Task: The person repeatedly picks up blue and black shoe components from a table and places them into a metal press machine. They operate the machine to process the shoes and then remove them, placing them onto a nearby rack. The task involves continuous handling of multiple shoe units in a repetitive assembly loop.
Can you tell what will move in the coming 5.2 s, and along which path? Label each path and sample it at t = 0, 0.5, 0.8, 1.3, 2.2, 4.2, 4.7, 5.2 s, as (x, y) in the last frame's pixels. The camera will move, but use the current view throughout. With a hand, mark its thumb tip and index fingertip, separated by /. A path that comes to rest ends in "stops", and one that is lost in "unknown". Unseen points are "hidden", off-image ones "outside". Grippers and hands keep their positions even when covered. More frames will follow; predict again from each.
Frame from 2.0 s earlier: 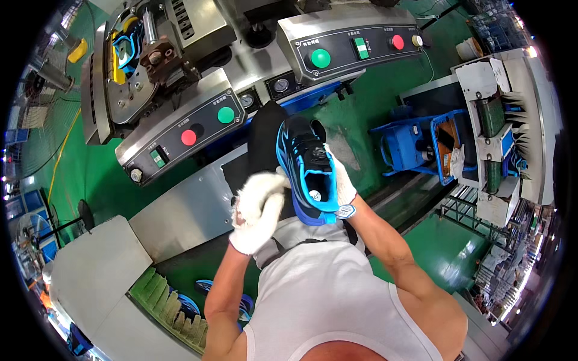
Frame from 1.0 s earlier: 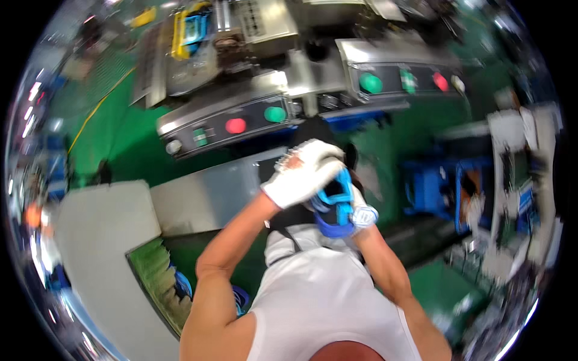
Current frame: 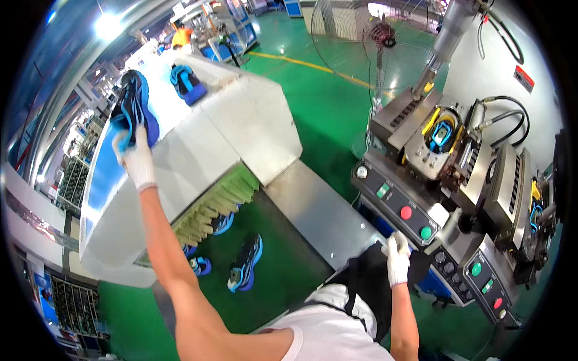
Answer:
black and blue sneaker: (135, 108) (160, 110) stops
black and blue sneaker: (246, 263) (246, 263) (247, 263) (323, 230) (423, 296) (443, 146) stops
black and blue sneaker: (442, 134) (442, 134) (442, 134) (442, 134) (431, 141) (308, 203) (325, 215) (372, 238)
left hand: (144, 129)/(129, 136) (220, 192)/(204, 178) (251, 268)/(239, 254) (314, 244)/(309, 214) (439, 139)/(430, 120) (297, 219)/(295, 201) (316, 226)/(313, 209) (358, 206)/(356, 215)
right hand: (391, 240)/(397, 232) (394, 248)/(396, 247) (389, 248)/(392, 246) (379, 239)/(364, 246) (419, 307)/(424, 294) (437, 131)/(447, 134) (401, 239)/(421, 217) (366, 271)/(391, 246)

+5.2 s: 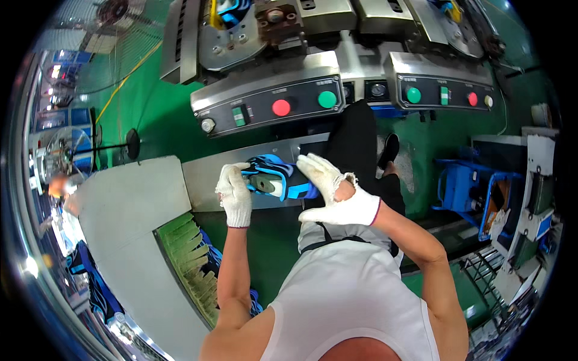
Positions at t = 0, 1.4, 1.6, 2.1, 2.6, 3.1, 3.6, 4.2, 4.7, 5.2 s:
black and blue sneaker: (275, 179) (541, 198) (546, 202) (550, 199) (553, 195) hidden hidden hidden hidden hidden
black and blue sneaker: outside outside outside outside outside outside outside outside outside (476, 15)
black and blue sneaker: (233, 305) (233, 305) (233, 305) (233, 305) (233, 305) (240, 296) (241, 231) (452, 181) (464, 154) (474, 152)
left hand: (235, 165)/(246, 166) (398, 199)/(401, 182) (411, 191)/(414, 175) (370, 192)/(366, 176) (237, 309)/(238, 315) (252, 302)/(253, 304) (259, 229)/(251, 222) (462, 66)/(466, 26) outside unknown
right hand: (305, 212)/(302, 162) (553, 193)/(552, 194) unknown

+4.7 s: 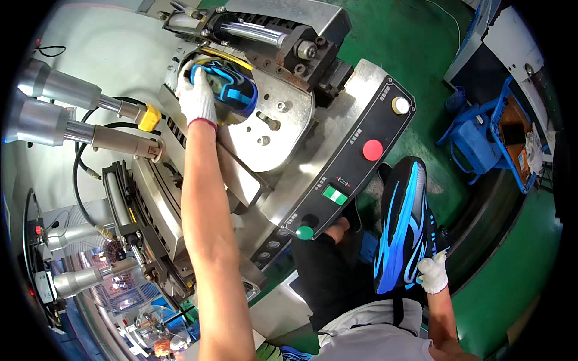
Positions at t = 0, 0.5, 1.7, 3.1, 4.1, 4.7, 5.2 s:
black and blue sneaker: (226, 86) (151, 255) (279, 305) hidden hidden hidden hidden
black and blue sneaker: (406, 226) (394, 251) (233, 76) (167, 90) stops
black and blue sneaker: (300, 360) (300, 360) (300, 360) (300, 360) (300, 360) (300, 360) (314, 347)
left hand: (200, 69)/(191, 64) (137, 217)/(122, 200) (308, 309)/(307, 300) (467, 339)/(494, 342) (376, 288)/(375, 272) (286, 340)/(288, 339) (318, 347)/(320, 360)
right hand: (414, 261)/(424, 258) (423, 259)/(429, 238) (224, 81)/(227, 63) (435, 316)/(481, 291) unknown

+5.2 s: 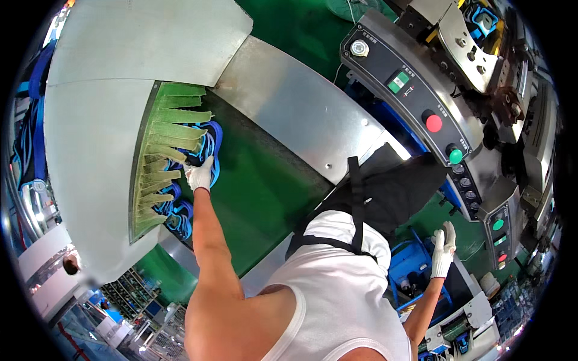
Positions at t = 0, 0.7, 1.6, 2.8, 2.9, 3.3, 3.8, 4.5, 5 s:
black and blue sneaker: (481, 20) (481, 20) (459, 11) (285, 101) (287, 103) (289, 95) (304, 122) (440, 270) (453, 344)
black and blue sneaker: (204, 152) (337, 190) (458, 244) (479, 28) (480, 33) (477, 27) (509, 37) (509, 37) hidden
left hand: (211, 160)/(186, 167) (314, 192)/(310, 167) (475, 17)/outside (281, 130)/(271, 108) (280, 133)/(270, 111) (286, 119)/(274, 97) (303, 121)/(303, 114) (413, 307)/(427, 309) (404, 259)/(421, 257)
right hand: (440, 232)/(448, 223) (350, 186)/(355, 160) (432, 279)/(444, 237) (483, 17)/(486, 24) (475, 17)/(479, 23) (472, 8)/(479, 18) (423, 147)/(450, 127) (402, 274)/(414, 275) (455, 342)/(451, 339)

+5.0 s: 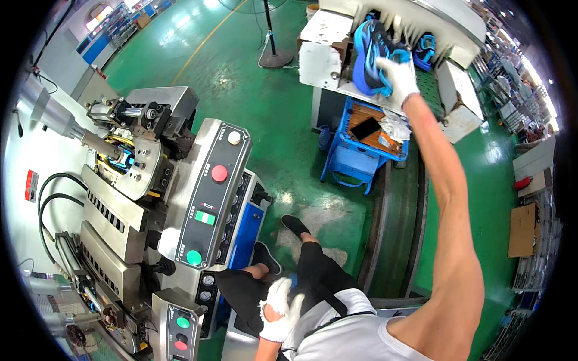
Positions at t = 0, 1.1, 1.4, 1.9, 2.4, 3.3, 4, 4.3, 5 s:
black and blue sneaker: (379, 59) hidden hidden (371, 36) stops
black and blue sneaker: (120, 159) (120, 159) (120, 159) (120, 159) (120, 159) (142, 169) (122, 167) (115, 288) (192, 314)
black and blue sneaker: hidden outside outside outside outside (287, 243) (290, 231) (235, 177) (146, 166)
left hand: (301, 298)/(290, 283) outside outside outside outside (134, 168)/(116, 170) (98, 162)/(91, 157) (186, 309)/(183, 295) (255, 338)/(251, 319)
right hand: (374, 64)/(377, 65) (256, 287)/(244, 276) (236, 294)/(226, 282) (248, 304)/(232, 298) outside (313, 271)/(309, 254) (318, 254)/(327, 254) (266, 197)/(267, 186) (137, 169)/(141, 152)

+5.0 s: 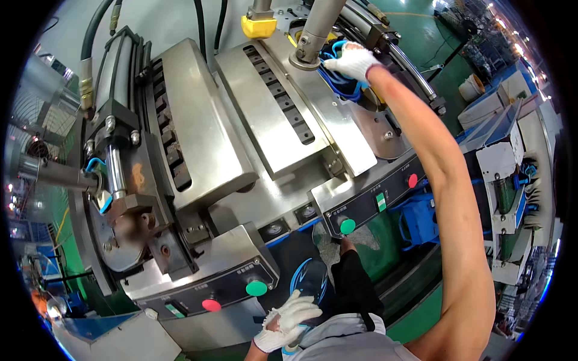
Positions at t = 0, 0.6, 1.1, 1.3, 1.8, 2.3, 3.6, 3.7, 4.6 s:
black and blue sneaker: (305, 293) (323, 305) outside outside (487, 335) (520, 260) hidden hidden hidden
black and blue sneaker: (341, 70) (339, 58) (362, 56) stops
black and blue sneaker: outside outside outside outside outside outside outside outside (246, 337)
left hand: (300, 327)/(320, 311) (310, 321)/(318, 306) (315, 315)/(325, 300) (324, 308)/(334, 294) (464, 314)/(484, 303) (401, 310)/(415, 294) (222, 358)/(219, 357) outside outside/(233, 350)
right hand: (323, 61)/(335, 50) (333, 69)/(354, 48) (316, 248)/(330, 209) (345, 313)/(363, 271) (426, 310)/(448, 297) (511, 259)/(508, 258) (355, 268)/(350, 251) (354, 261)/(351, 243) (259, 320)/(253, 321)

